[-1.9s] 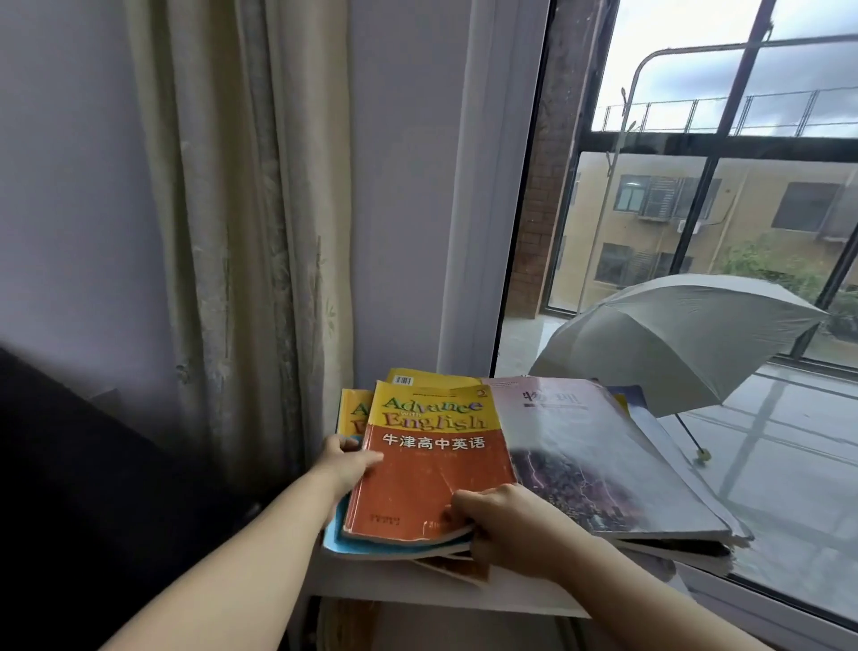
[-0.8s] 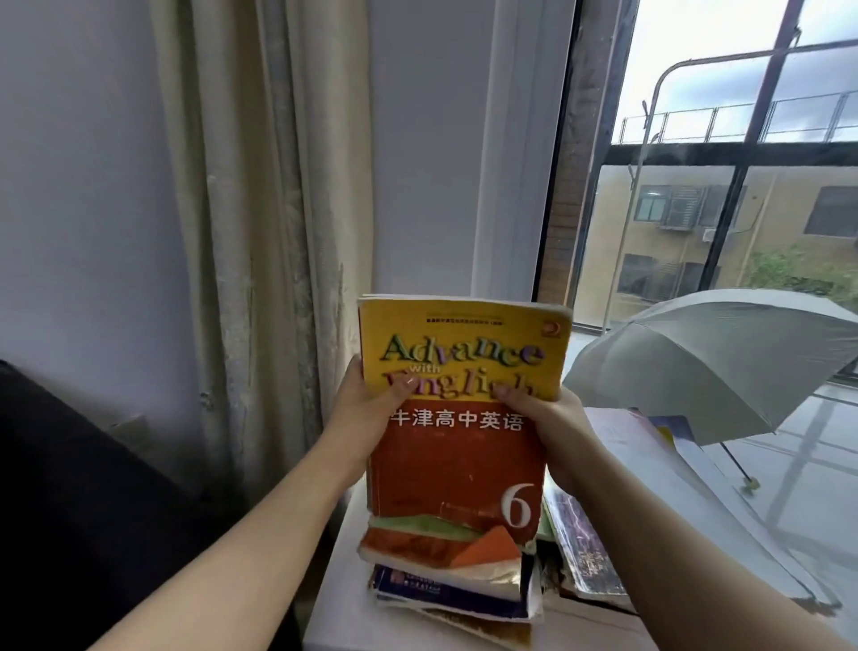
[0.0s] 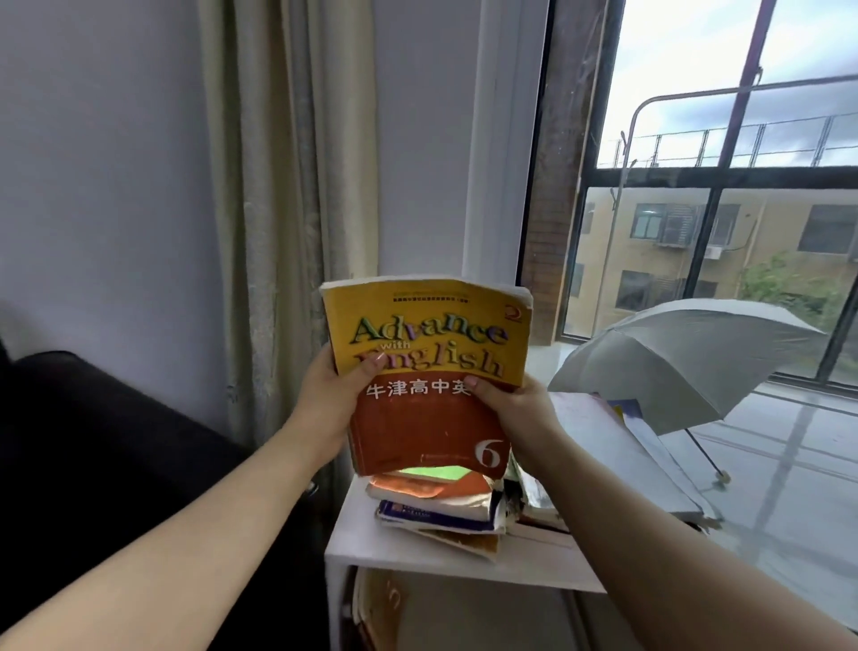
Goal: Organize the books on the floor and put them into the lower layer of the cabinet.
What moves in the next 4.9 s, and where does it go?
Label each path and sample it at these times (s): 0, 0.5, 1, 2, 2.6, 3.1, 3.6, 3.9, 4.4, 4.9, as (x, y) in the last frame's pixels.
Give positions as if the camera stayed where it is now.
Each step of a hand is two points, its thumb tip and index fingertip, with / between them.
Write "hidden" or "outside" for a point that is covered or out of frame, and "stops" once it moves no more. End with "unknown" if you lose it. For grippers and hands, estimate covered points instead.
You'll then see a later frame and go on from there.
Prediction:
red and yellow English textbook bundle: (426, 383) (448, 584) outside (410, 612) (388, 616) (393, 623) (409, 620) stops
green and yellow English textbook: (436, 472) (436, 472) (436, 472) (436, 472) (436, 472) (436, 472) (436, 472) (436, 472) (436, 472) (468, 421)
pink physics textbook with lightning cover: (603, 450) (603, 450) (603, 450) (603, 450) (603, 450) (603, 450) (603, 450) (603, 450) (585, 452) (577, 449)
left hand: (382, 350)/(376, 333) (382, 557)/(386, 527) (402, 646)/(398, 633) (395, 576)/(398, 566) (355, 612)/(376, 573) (365, 630)/(377, 585) (398, 584)/(408, 565) (463, 521)/(474, 495) (468, 530)/(460, 478) (472, 475)/(463, 486)
right hand: (461, 376)/(468, 366) (486, 568)/(488, 550) outside/(484, 646) (411, 621)/(418, 599) outside/(384, 617) outside/(394, 615) (448, 601)/(446, 566) (513, 530)/(502, 507) (540, 494)/(535, 473) (525, 467)/(522, 461)

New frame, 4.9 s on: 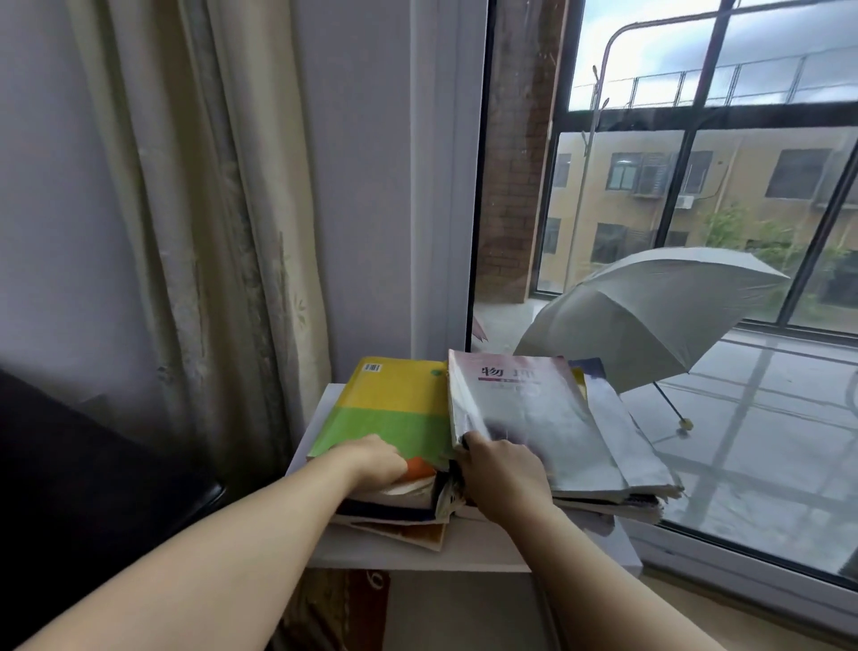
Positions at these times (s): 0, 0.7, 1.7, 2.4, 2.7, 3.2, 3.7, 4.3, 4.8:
green and yellow English textbook: (389, 408) (388, 410) (367, 277) (444, 302) (405, 339) (441, 324) (514, 403) (502, 417) (476, 391)
pink physics textbook with lightning cover: (530, 423) (515, 417) (486, 429) (486, 429) (486, 429) (486, 429) (486, 429) (512, 345) (450, 408)
left hand: (412, 459)/(407, 470) (362, 450)/(336, 432) (327, 285)/(333, 277) (353, 323)/(367, 342) (273, 278)/(374, 322) (387, 323)/(403, 317) (448, 425)/(449, 416) (445, 420)/(442, 432) (407, 370)/(417, 382)
right hand: (470, 448)/(469, 440) (423, 470)/(442, 436) (452, 374)/(440, 423) (484, 344)/(490, 312) (495, 366)/(491, 355) (525, 337)/(502, 337) (581, 422)/(572, 379) (557, 446)/(555, 450) (509, 424)/(518, 434)

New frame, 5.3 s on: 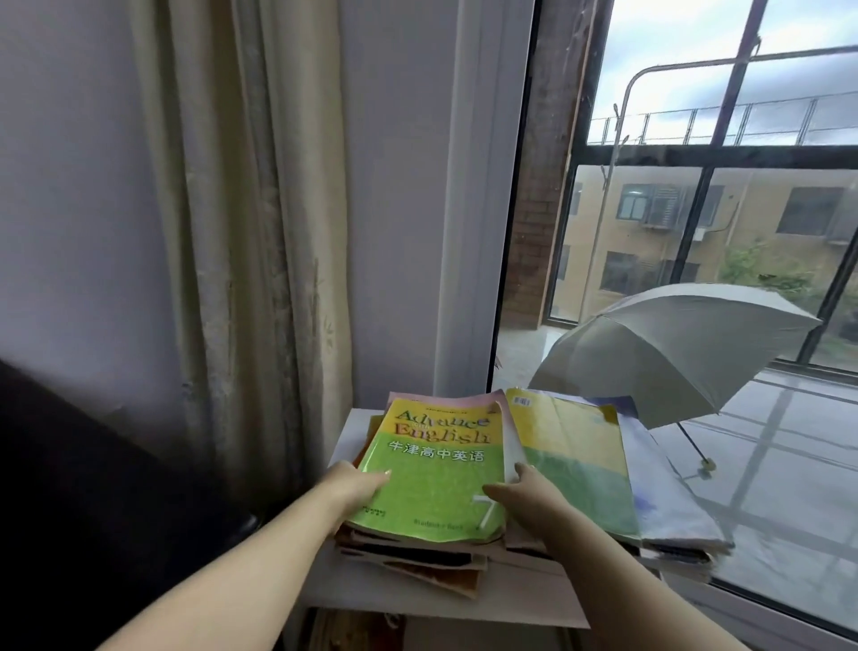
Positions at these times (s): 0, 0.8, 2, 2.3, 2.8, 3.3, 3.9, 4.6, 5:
green and yellow English textbook: (436, 470) (432, 453) (396, 380) (398, 378) (382, 399) outside outside outside outside
pink physics textbook with lightning cover: (449, 403) (480, 431) (371, 278) (370, 274) (356, 268) (364, 570) (422, 637) (402, 648) outside
left hand: (382, 471)/(371, 481) (398, 457)/(404, 463) (362, 392)/(361, 382) (361, 390)/(358, 380) (330, 425)/(327, 408) outside/(345, 621) outside outside outside
right hand: (485, 480)/(512, 460) (477, 476)/(490, 479) (413, 382)/(424, 363) (422, 383)/(427, 372) (423, 412)/(430, 400) outside outside outside outside

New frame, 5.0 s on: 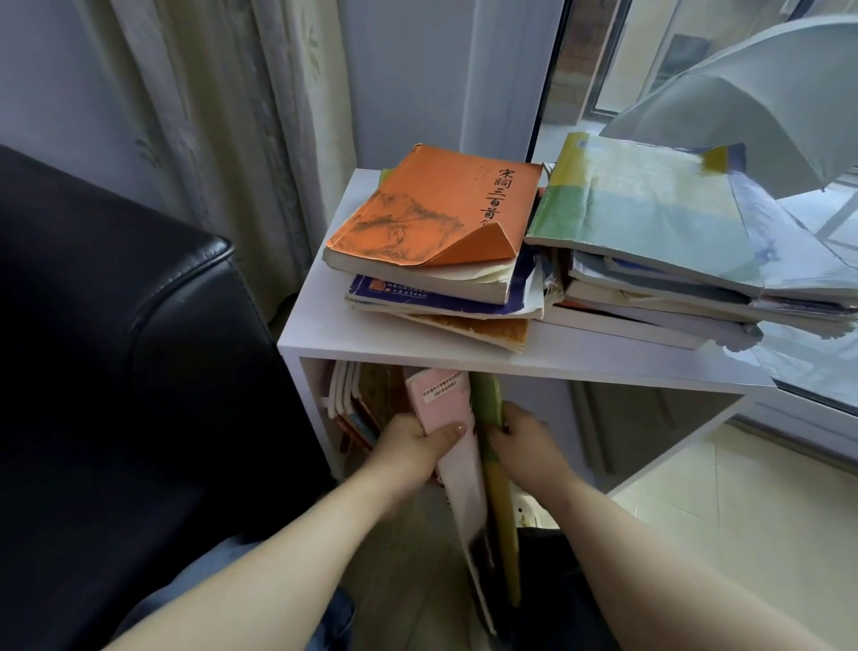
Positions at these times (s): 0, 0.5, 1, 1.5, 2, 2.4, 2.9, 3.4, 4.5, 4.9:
green and yellow English textbook: (496, 477) (575, 479) (481, 460) (407, 423) (410, 422) (411, 413) (405, 427) (409, 438) (416, 425) (423, 441)
pink physics textbook with lightning cover: (459, 477) (531, 479) (481, 433) (481, 433) (481, 433) (481, 433) (488, 456) (495, 458) (463, 395) (437, 406)
left hand: (460, 418)/(468, 414) (505, 388)/(501, 379) (522, 469)/(509, 398) (349, 414)/(371, 395) (370, 415)/(380, 408) (371, 430)/(378, 368) (384, 424)/(384, 382) (389, 420)/(385, 390) (384, 396)/(390, 381) (376, 350)/(395, 372)
right hand: (486, 420)/(478, 420) (607, 412)/(598, 414) (518, 390)/(509, 376) (409, 369)/(406, 372) (388, 377)/(381, 382) (395, 428)/(381, 406) (421, 499)/(443, 470) (445, 497)/(459, 454) (486, 401)/(473, 363) (457, 421)/(440, 411)

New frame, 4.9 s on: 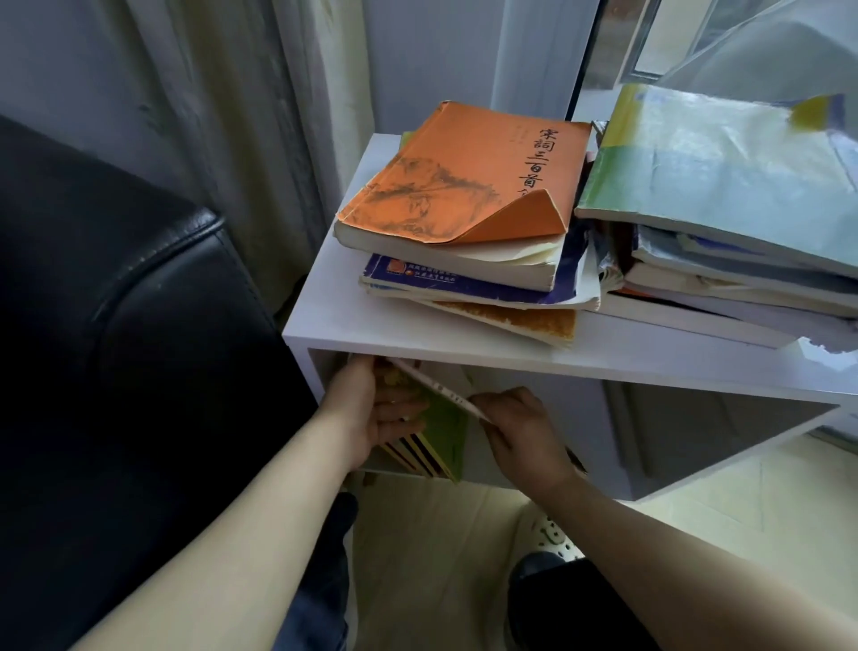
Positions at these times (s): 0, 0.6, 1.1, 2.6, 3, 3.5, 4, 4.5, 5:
green and yellow English textbook: (442, 432) (459, 439) (459, 439) (469, 495) (401, 504) hidden hidden hidden hidden
pink physics textbook with lightning cover: (463, 405) (480, 400) (516, 428) (541, 504) (522, 517) (540, 442) (547, 427) (498, 426) (437, 410)
left hand: (393, 339)/(415, 364) (424, 406)/(426, 389) (419, 403)/(415, 383) (496, 427)/(489, 413) (490, 400)/(502, 402) (478, 390)/(464, 362) (495, 395)/(467, 375) (473, 420)/(446, 396) (414, 395)/(405, 387)
right hand: (483, 419)/(463, 406) (477, 440)/(474, 414) (466, 441)/(473, 425) (549, 432)/(546, 431) (578, 414)/(537, 437) (576, 401)/(590, 379) (581, 392)/(594, 372) (548, 374)/(564, 356) (449, 414)/(443, 445)

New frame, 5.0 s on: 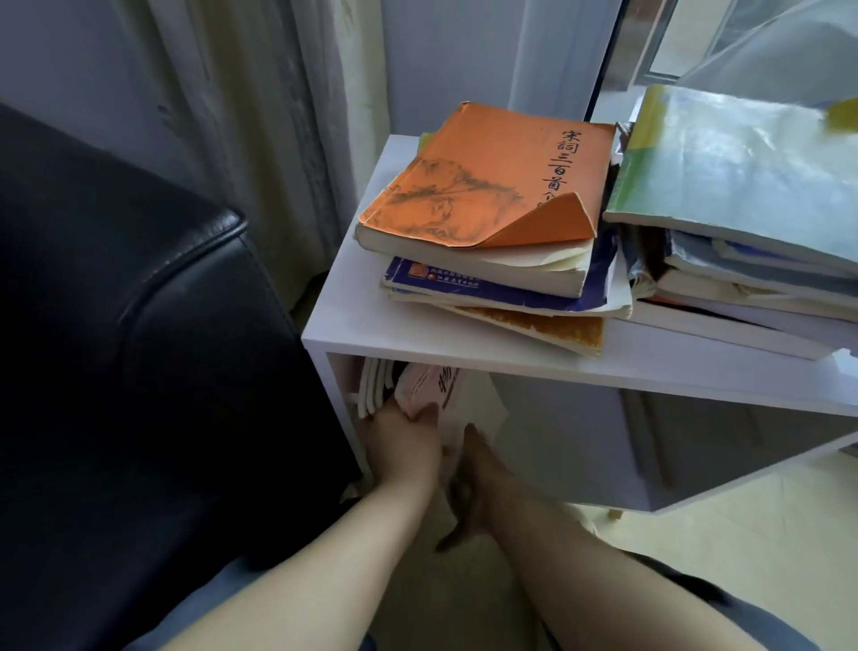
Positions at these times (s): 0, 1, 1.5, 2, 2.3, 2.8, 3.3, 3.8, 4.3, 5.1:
green and yellow English textbook: hidden hidden (442, 408) (423, 415) (424, 413) (425, 429) (424, 461) (431, 463) (453, 468) (411, 407)
pink physics textbook with lightning cover: (456, 416) (438, 405) (460, 394) (446, 399) (450, 396) (447, 402) (445, 410) (437, 405) (449, 416) (422, 400)
left hand: (431, 401)/(421, 392) (379, 402)/(384, 357) (395, 399)/(394, 358) (391, 422)/(390, 406) (363, 473)/(381, 450) (393, 411)/(391, 386) (403, 408)/(404, 381) (407, 409)/(409, 390) (416, 398)/(417, 383) (402, 395)/(396, 404)
right hand: (465, 420)/(457, 450) (421, 446)/(426, 418) (449, 420)/(450, 411) (435, 438)/(438, 425) (438, 435)/(438, 421) (429, 443)/(427, 427) (417, 480)/(437, 411) (438, 456)/(439, 399) (481, 438)/(472, 443) (408, 393)/(397, 423)

